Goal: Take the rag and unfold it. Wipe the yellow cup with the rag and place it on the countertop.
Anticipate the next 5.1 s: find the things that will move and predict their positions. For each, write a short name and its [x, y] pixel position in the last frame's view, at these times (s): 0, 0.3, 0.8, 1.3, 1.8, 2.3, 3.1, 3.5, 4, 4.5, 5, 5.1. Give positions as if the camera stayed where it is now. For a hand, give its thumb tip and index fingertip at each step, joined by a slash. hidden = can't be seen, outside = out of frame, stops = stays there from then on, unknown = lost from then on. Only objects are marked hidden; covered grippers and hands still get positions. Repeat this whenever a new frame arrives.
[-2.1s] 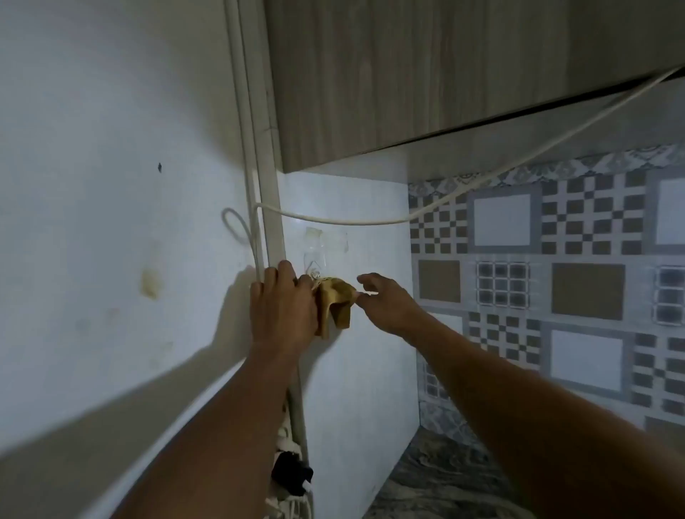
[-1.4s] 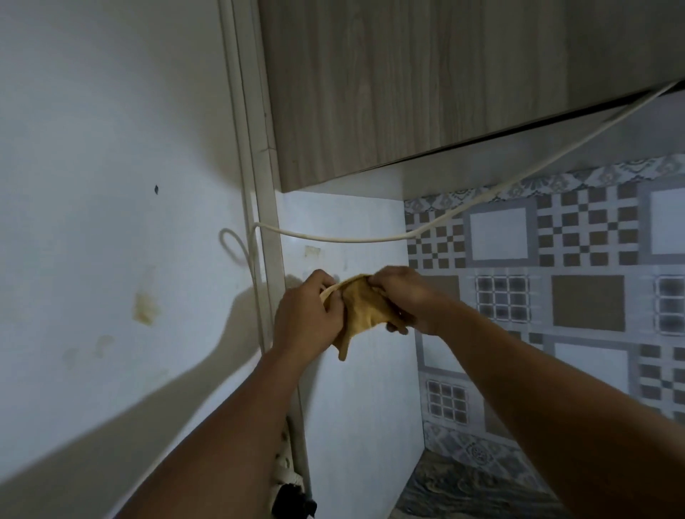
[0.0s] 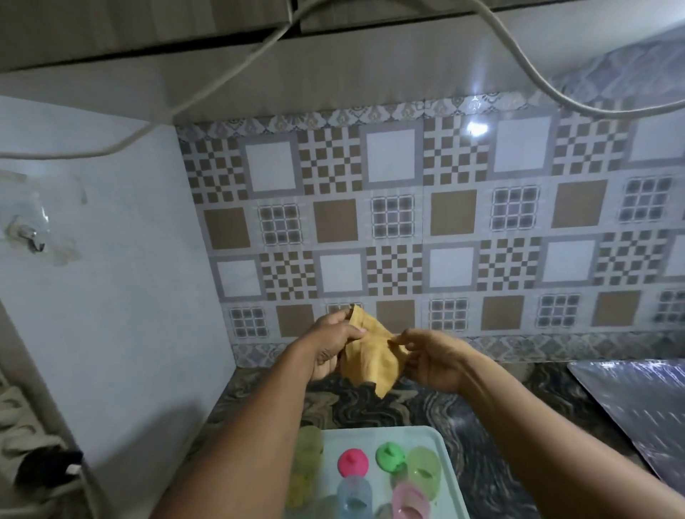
mustard yellow rag: [371, 354] [360, 349] [351, 344] [354, 340] [362, 361] [358, 398] [349, 383] [357, 437] [360, 432] [362, 433] [369, 418] [370, 414]
translucent yellow cup: [308, 447] [308, 447] [308, 447] [308, 447] [308, 447] [308, 447] [340, 423] [358, 410] [366, 404] [363, 403] [372, 389] [371, 388]
left hand: [363, 335]/[369, 319] [350, 339]/[358, 320] [331, 334]/[332, 324] [337, 329]/[337, 325] [369, 342]/[366, 345] [314, 383]/[311, 391] [342, 389]/[344, 405] [347, 384]/[353, 388] [361, 384]/[369, 389] [360, 377]/[357, 392] [363, 367]/[369, 371] [369, 369]/[370, 372]
right hand: [390, 348]/[387, 349] [375, 350]/[373, 350] [366, 336]/[370, 328] [367, 328]/[364, 332] [378, 346]/[364, 351] [368, 366]/[352, 380] [345, 383]/[346, 375] [365, 388]/[341, 400] [367, 386]/[344, 391] [366, 385]/[348, 389] [385, 372]/[363, 380] [393, 366]/[373, 376]

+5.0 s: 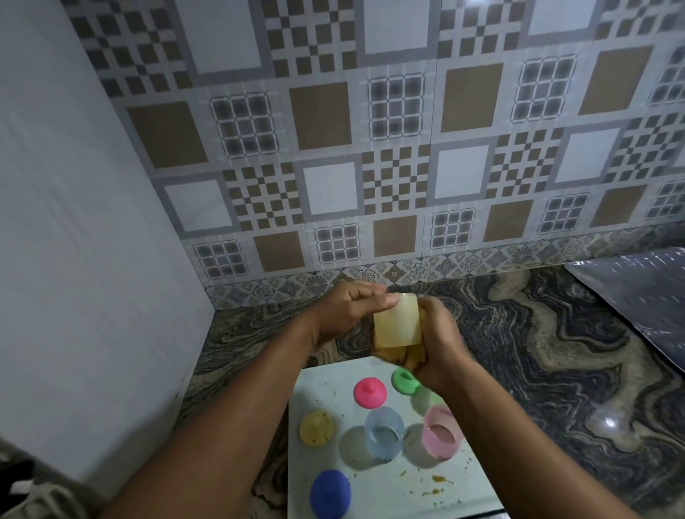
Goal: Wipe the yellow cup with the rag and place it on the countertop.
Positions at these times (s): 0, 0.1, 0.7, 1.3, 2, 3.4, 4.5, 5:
mustard yellow rag: [400, 353] [401, 349] [428, 284] [403, 275] [396, 292] [380, 272] [380, 328] [383, 358]
translucent yellow cup: [397, 320] [398, 320] [405, 301] [396, 303] [388, 320] [364, 293] [318, 332] [317, 346]
left hand: [393, 299]/[399, 302] [403, 300]/[404, 304] [406, 320]/[381, 292] [407, 322]/[386, 296] [402, 338]/[384, 288] [378, 314]/[363, 268] [330, 351]/[321, 318] [322, 431]/[312, 416]
right hand: [415, 301]/[387, 312] [423, 292]/[398, 306] [441, 285]/[412, 277] [423, 278]/[390, 276] [413, 295]/[389, 296] [395, 269]/[379, 280] [382, 311]/[369, 317] [385, 345]/[377, 348]

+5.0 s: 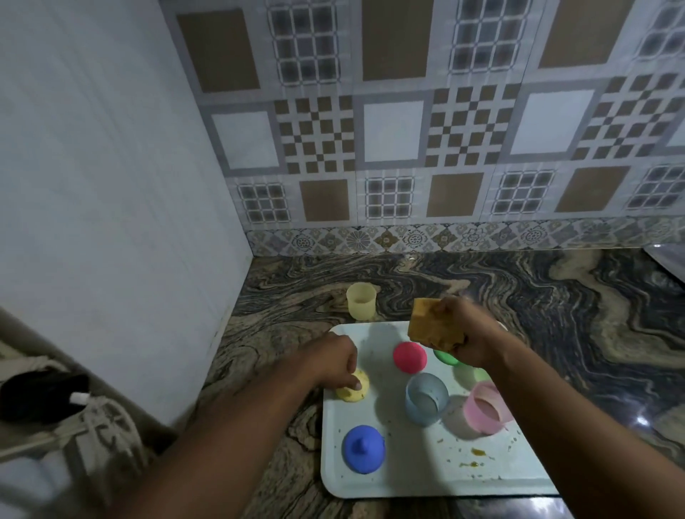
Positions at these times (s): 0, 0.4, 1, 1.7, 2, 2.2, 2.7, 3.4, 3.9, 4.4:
mustard yellow rag: [433, 324] [422, 334] [393, 302] [422, 285] [407, 297] [421, 300] [440, 303] [441, 300] [431, 296] [430, 292]
yellow spouted lid: [352, 385] [352, 387] [375, 295] [398, 273] [398, 282] [399, 294] [411, 295] [416, 293] [410, 288] [410, 288]
left hand: [359, 388]/[350, 372] [357, 383]/[346, 367] [375, 296]/[370, 297] [397, 276]/[392, 281] [391, 265]/[391, 271] [395, 273]/[394, 273] [409, 278]/[409, 273] [417, 247]/[415, 284] [420, 236]/[406, 269] [407, 234]/[417, 262]
right hand: [437, 311]/[428, 313] [419, 323]/[409, 324] [400, 312]/[382, 288] [435, 261]/[403, 264] [412, 271]/[408, 271] [409, 270]/[410, 275] [423, 272]/[425, 276] [429, 269]/[431, 275] [429, 268]/[431, 275] [427, 263]/[430, 271]

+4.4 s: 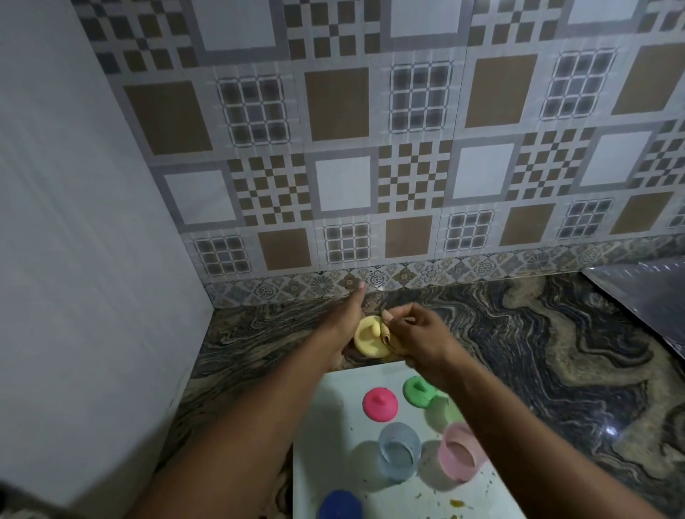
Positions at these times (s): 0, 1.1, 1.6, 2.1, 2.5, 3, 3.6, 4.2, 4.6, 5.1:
mustard yellow rag: [391, 340] [381, 326] [376, 325] [389, 324] [395, 340] [383, 348] [375, 351] [373, 358] [402, 343] [449, 375]
translucent yellow cup: [330, 356] [330, 356] [330, 356] [330, 356] [330, 356] [330, 356] [330, 356] [329, 358] [348, 368] [376, 383]
yellow spouted lid: [372, 336] [365, 318] [361, 308] [366, 312] [331, 326] [326, 337] [318, 338] [324, 344] [334, 344] [359, 392]
left hand: [364, 283]/[377, 309] [346, 281]/[371, 313] [334, 274]/[351, 296] [371, 312]/[378, 297] [336, 324]/[329, 318] [336, 337]/[329, 334] [324, 333]/[311, 333] [329, 339]/[325, 334] [348, 342]/[338, 323] [365, 413]/[363, 367]
right hand: [385, 311]/[389, 319] [381, 300]/[383, 307] [379, 295]/[378, 300] [390, 296]/[387, 303] [419, 299]/[387, 323] [379, 335]/[374, 336] [374, 343]/[363, 343] [374, 341]/[368, 345] [408, 339]/[394, 335] [455, 364]/[439, 361]

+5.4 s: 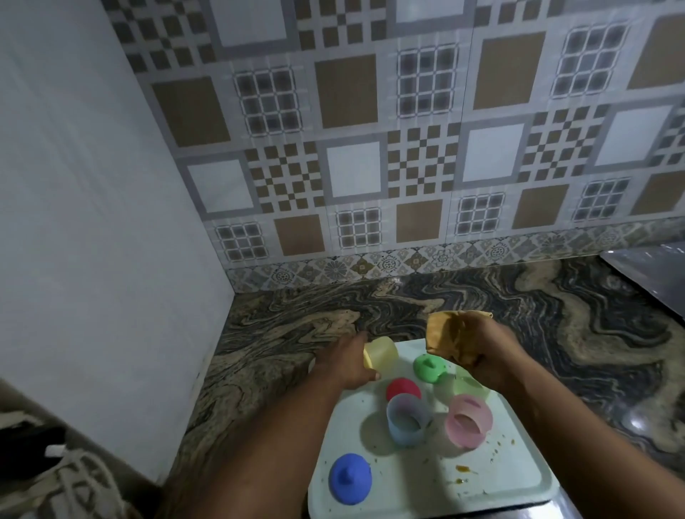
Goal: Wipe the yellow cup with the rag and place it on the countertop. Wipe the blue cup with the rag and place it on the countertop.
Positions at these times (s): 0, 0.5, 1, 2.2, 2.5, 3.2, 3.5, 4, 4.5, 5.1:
mustard yellow rag: [452, 335] [428, 328] [367, 330] [433, 330] [446, 345] [433, 368] [428, 378] [431, 368] [431, 353] [462, 312]
translucent yellow cup: [382, 353] [340, 319] [351, 309] [332, 325] [328, 329] stops
yellow spouted lid: [368, 357] [328, 312] [336, 313] [341, 321] [328, 319] stops
translucent blue cup: [408, 418] [408, 418] [408, 418] [408, 418] [408, 421] [423, 354] [433, 347] [436, 335] [437, 327] [438, 299]
left hand: [381, 376]/[365, 340] [346, 323]/[328, 308] [342, 294]/[341, 324] [355, 333]/[341, 298] [411, 408]/[400, 386] [424, 332]/[428, 335] [427, 316]/[430, 322] [430, 305]/[437, 309] [438, 296]/[440, 299] [439, 293]/[433, 297]
right hand: [458, 323]/[446, 322] [432, 320]/[421, 317] [375, 339]/[353, 317] [441, 327]/[426, 321] [460, 341]/[444, 335] [441, 320]/[417, 328] [451, 324]/[418, 332] [457, 315]/[420, 321] [463, 297]/[433, 303] [469, 297]/[448, 289]

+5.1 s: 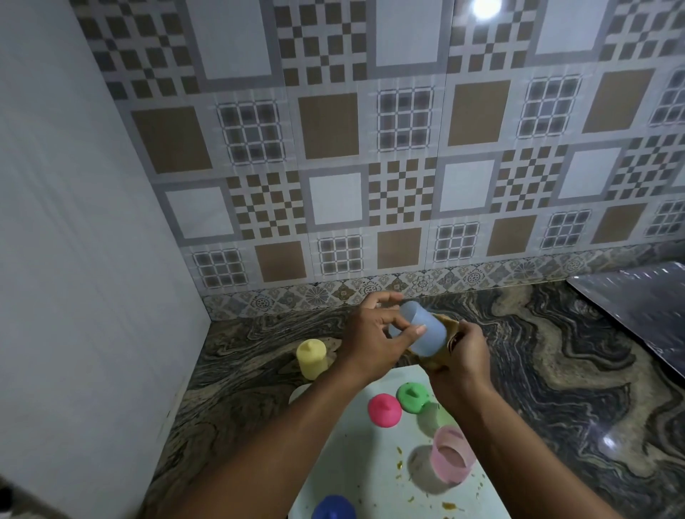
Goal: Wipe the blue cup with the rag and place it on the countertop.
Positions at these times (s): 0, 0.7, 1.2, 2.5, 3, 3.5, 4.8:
mustard yellow rag: [444, 342] [439, 329] [440, 327] [429, 304] [423, 309] hidden [420, 369]
translucent blue cup: [421, 329] [413, 318] [414, 320] [407, 326] [407, 333] [392, 341] [358, 355]
left hand: [421, 324]/[416, 328] [420, 306]/[399, 288] [427, 337]/[410, 292] [409, 350]/[399, 295] [403, 354]/[403, 314] [394, 359]/[389, 315] [360, 369]/[358, 335]
right hand: [451, 327]/[430, 319] [439, 308]/[422, 302] [435, 304]/[419, 298] [427, 301]/[408, 303] [423, 312]/[402, 307] [412, 321]/[395, 324] [423, 347]/[423, 351]

